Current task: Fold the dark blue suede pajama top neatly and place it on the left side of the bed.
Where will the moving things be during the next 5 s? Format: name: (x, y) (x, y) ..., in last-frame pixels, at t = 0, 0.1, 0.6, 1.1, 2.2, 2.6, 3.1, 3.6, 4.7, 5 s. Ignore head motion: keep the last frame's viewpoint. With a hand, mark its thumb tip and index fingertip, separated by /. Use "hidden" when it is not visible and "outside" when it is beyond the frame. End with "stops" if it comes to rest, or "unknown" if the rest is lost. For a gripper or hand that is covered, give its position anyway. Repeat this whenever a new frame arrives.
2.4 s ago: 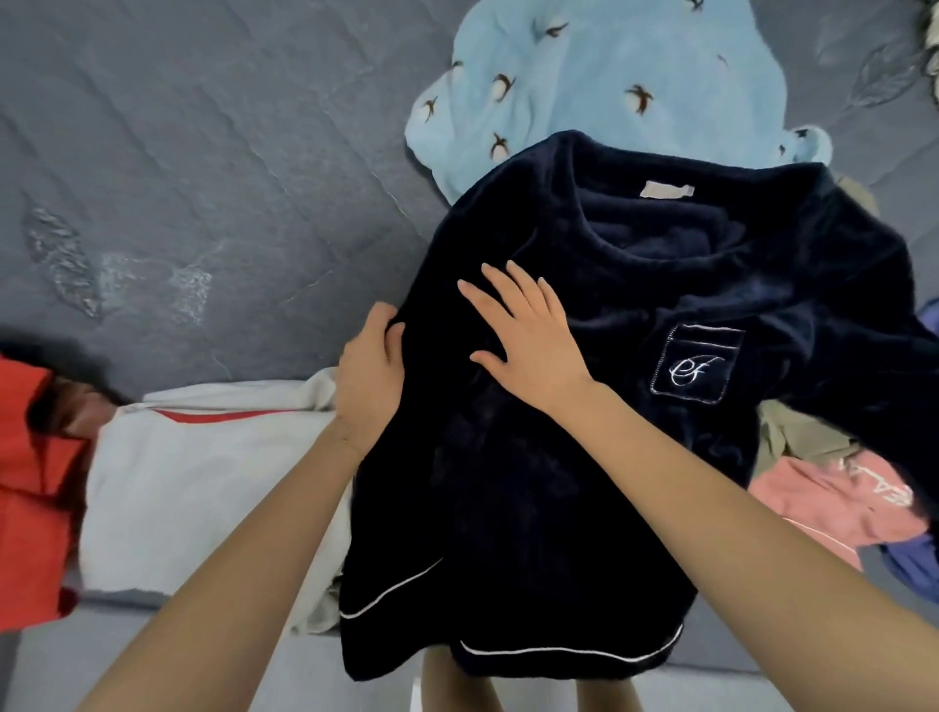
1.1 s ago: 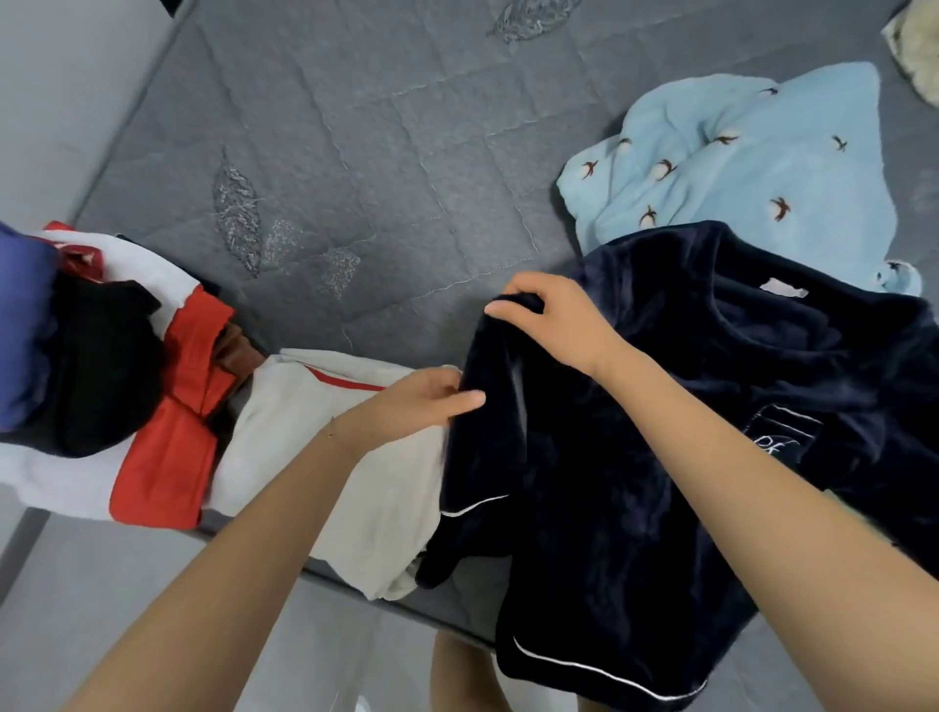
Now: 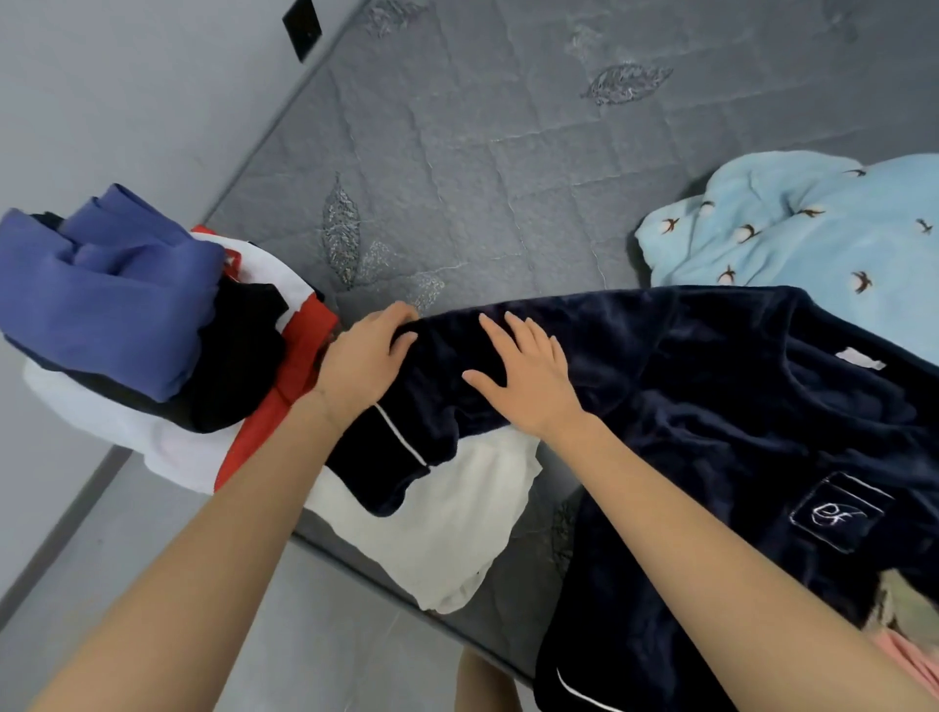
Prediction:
dark blue pajama top: (741, 506) (739, 509) (758, 503) (761, 515) (761, 555) (754, 552) (749, 547) (754, 544) (794, 547) (801, 545)
left hand: (407, 332)/(410, 324) (424, 346)/(425, 318) (531, 408)/(530, 358) (604, 522)/(587, 463) (610, 626)/(592, 587) (586, 668)/(578, 617) (563, 631)/(527, 601) outside/(682, 677) (694, 602)/(700, 592) (735, 609)/(695, 573)
right hand: (469, 367)/(486, 313) (475, 374)/(493, 317) (584, 417)/(619, 361) (659, 547)/(704, 498) (741, 690)/(748, 680) (728, 699)/(747, 683) (730, 703)/(740, 691) outside/(740, 706) (759, 695)/(764, 665) (743, 675)/(770, 625)

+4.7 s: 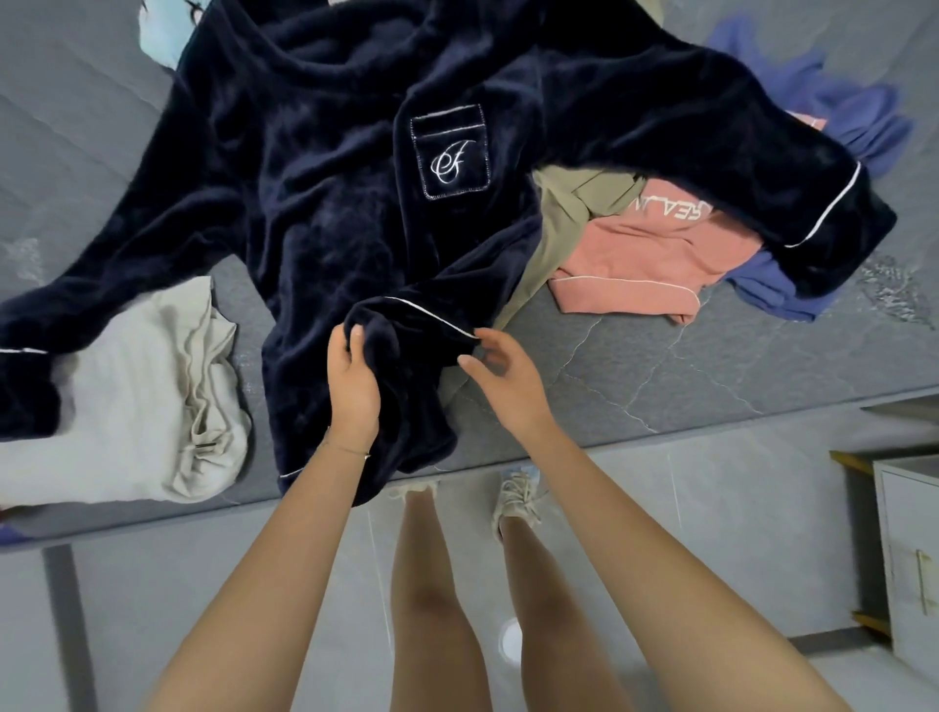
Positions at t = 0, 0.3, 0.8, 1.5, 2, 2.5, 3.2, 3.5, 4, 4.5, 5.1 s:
dark blue pajama top: (381, 213) (379, 205) (369, 204) (405, 231) (412, 236) (414, 235) (396, 230) (400, 235) (422, 227) (422, 227) (390, 210)
left hand: (359, 326)/(374, 315) (354, 303)/(372, 304) (371, 303)/(384, 288) (526, 414)/(525, 400) (491, 402)/(480, 364) (484, 393)/(465, 345) (330, 383)/(274, 354) (325, 395)/(293, 390) (224, 334)/(193, 317) (18, 321)/(2, 301) outside
right hand: (461, 356)/(472, 330) (402, 350)/(448, 295) (445, 334)/(480, 314) (596, 385)/(609, 367) (645, 410)/(649, 398) (577, 369)/(618, 327) (428, 365)/(447, 297) (364, 356)/(378, 288) (232, 321)/(242, 252) (59, 280)/(104, 237) (12, 367)/(6, 290)

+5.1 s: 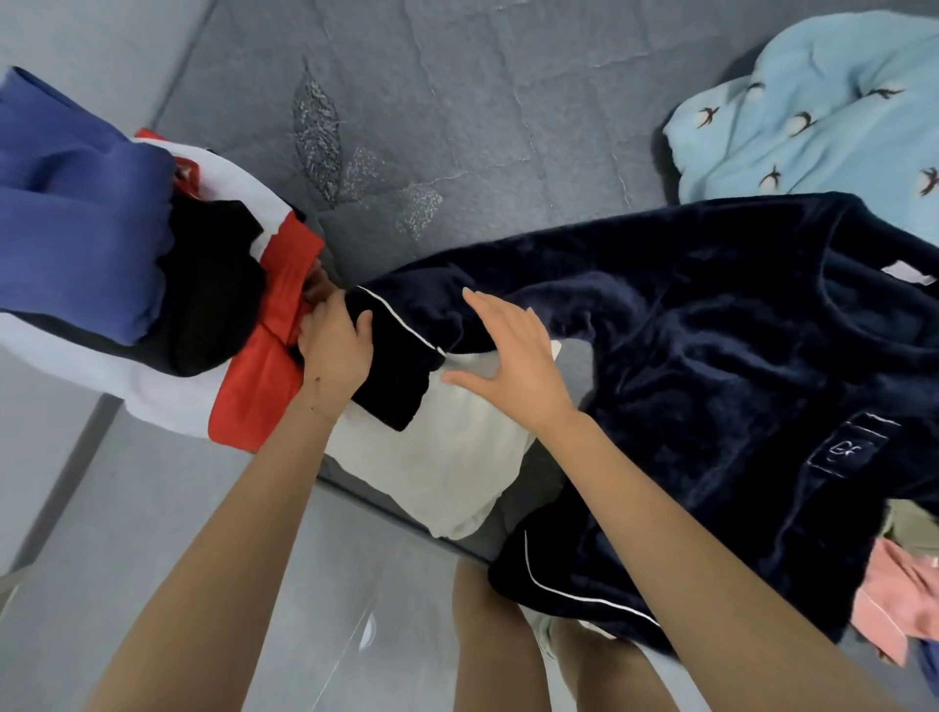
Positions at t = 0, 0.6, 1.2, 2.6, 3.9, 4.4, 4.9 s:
dark blue pajama top: (756, 418) (768, 422) (766, 445) (925, 475) outside (848, 493) (775, 451)
left hand: (362, 314)/(343, 301) (583, 299)/(588, 276) (848, 435)/(867, 385) outside outside outside (800, 311)/(794, 317)
right hand: (440, 371)/(469, 291) (534, 367)/(579, 295) outside outside outside outside (844, 412)/(915, 386)

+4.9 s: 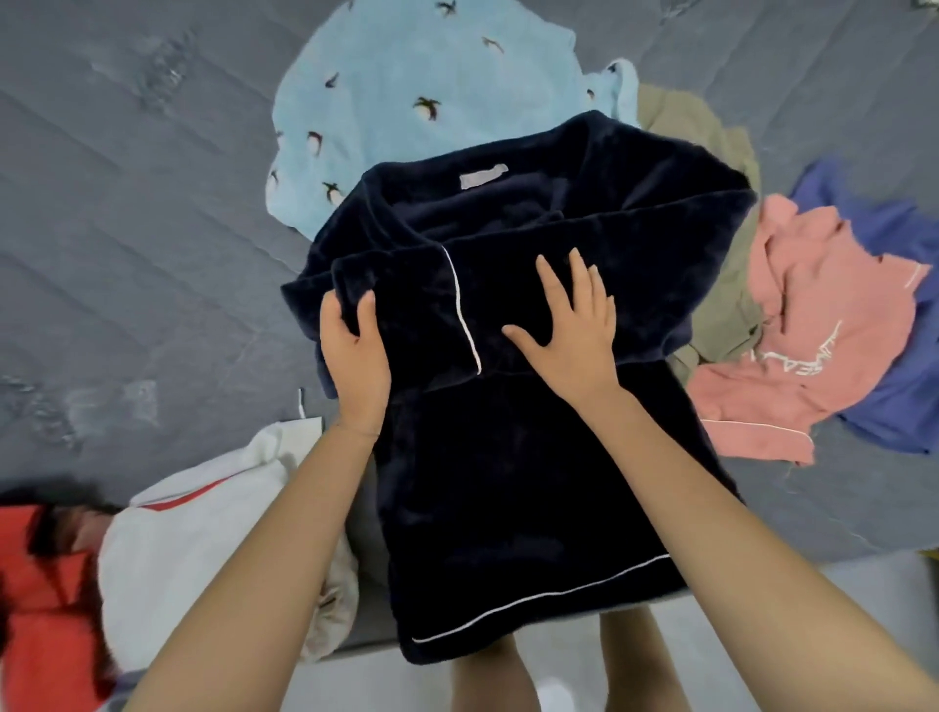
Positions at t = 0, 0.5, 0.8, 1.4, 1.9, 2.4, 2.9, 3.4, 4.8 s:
dark blue pajama top: (514, 382) (491, 377) (494, 379) (549, 384) (601, 369) (625, 362) (593, 362) (539, 384) (515, 388)
left hand: (368, 293)/(373, 299) (364, 314)/(365, 311) (389, 293)/(373, 264) (553, 300)/(566, 269) (595, 291)/(537, 270) (623, 285)/(608, 260) (684, 275)/(675, 277) (533, 281)/(508, 258) (435, 416)/(419, 369)
right hand: (507, 323)/(544, 259) (496, 321)/(521, 260) (450, 378)/(474, 279) (605, 312)/(566, 296) (723, 259)/(744, 248) (784, 253)/(795, 235) (720, 275)/(736, 262) (592, 275)/(601, 268) (486, 415)/(498, 348)

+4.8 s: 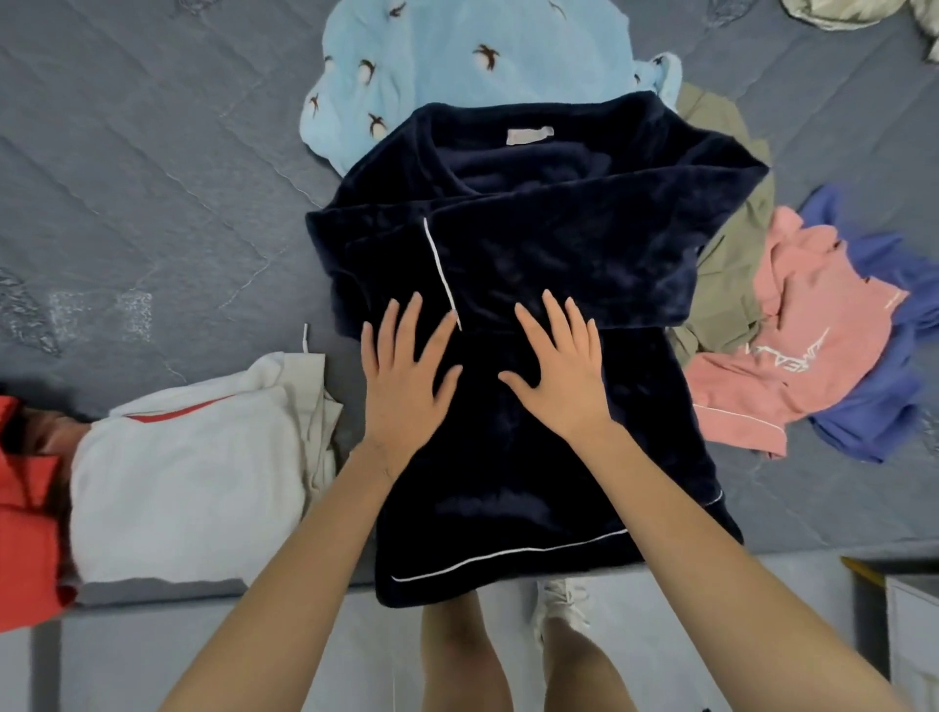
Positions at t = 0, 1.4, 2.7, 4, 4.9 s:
dark blue pajama top: (536, 345) (536, 362) (541, 357) (531, 233) (511, 214)
left hand: (454, 361)/(446, 312) (430, 561)/(414, 555) (422, 417)/(419, 397) (433, 213)/(393, 189) (314, 135)/(313, 150)
right hand: (503, 368)/(524, 304) (658, 529)/(660, 486) (596, 395)/(599, 415) (641, 155)/(653, 151) (667, 81)/(663, 130)

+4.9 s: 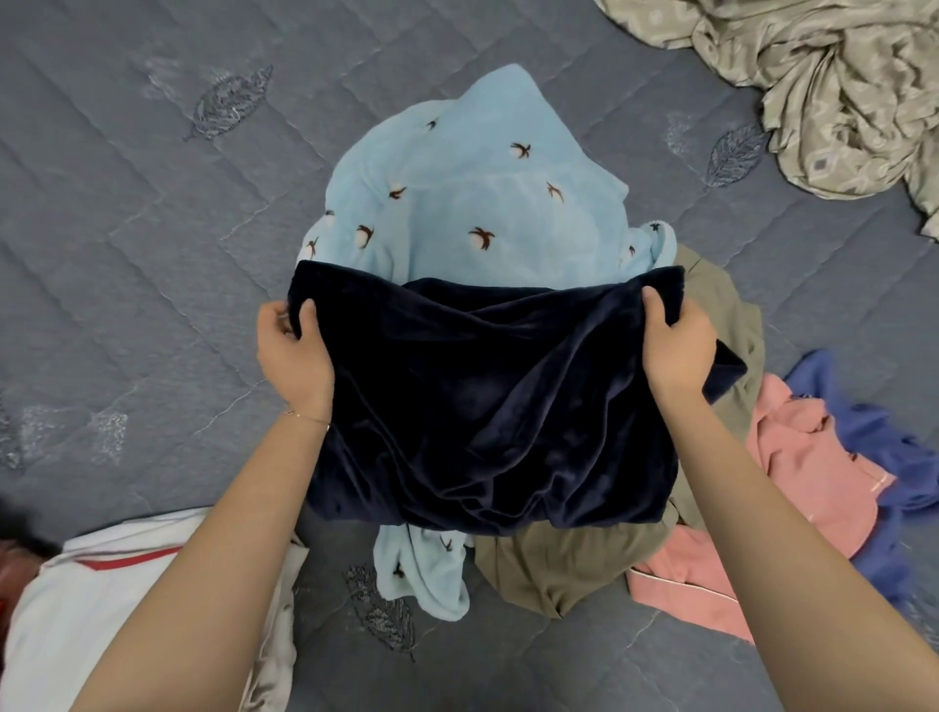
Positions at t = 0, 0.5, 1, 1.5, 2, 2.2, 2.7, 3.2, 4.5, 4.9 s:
dark blue pajama top: (491, 396) (497, 402) (511, 404) (541, 399) (532, 404) (534, 402) (515, 399) (498, 398) (509, 397) (506, 406)
left hand: (301, 303)/(300, 313) (525, 354)/(516, 350) (606, 435)/(564, 368) (590, 293)/(563, 306) (553, 335)/(526, 306) (483, 383)/(450, 352) (368, 410)/(382, 350) (314, 318)/(326, 328) (326, 295)/(327, 287) (429, 345)/(424, 298)
right hand: (656, 287)/(650, 326) (652, 284)/(653, 309) (710, 292)/(719, 330) (762, 316)/(765, 352) (635, 316)/(667, 280) (543, 328)/(560, 283) (425, 402)/(436, 357) (426, 284)/(445, 298) (445, 284)/(473, 278) (501, 333)/(542, 293)

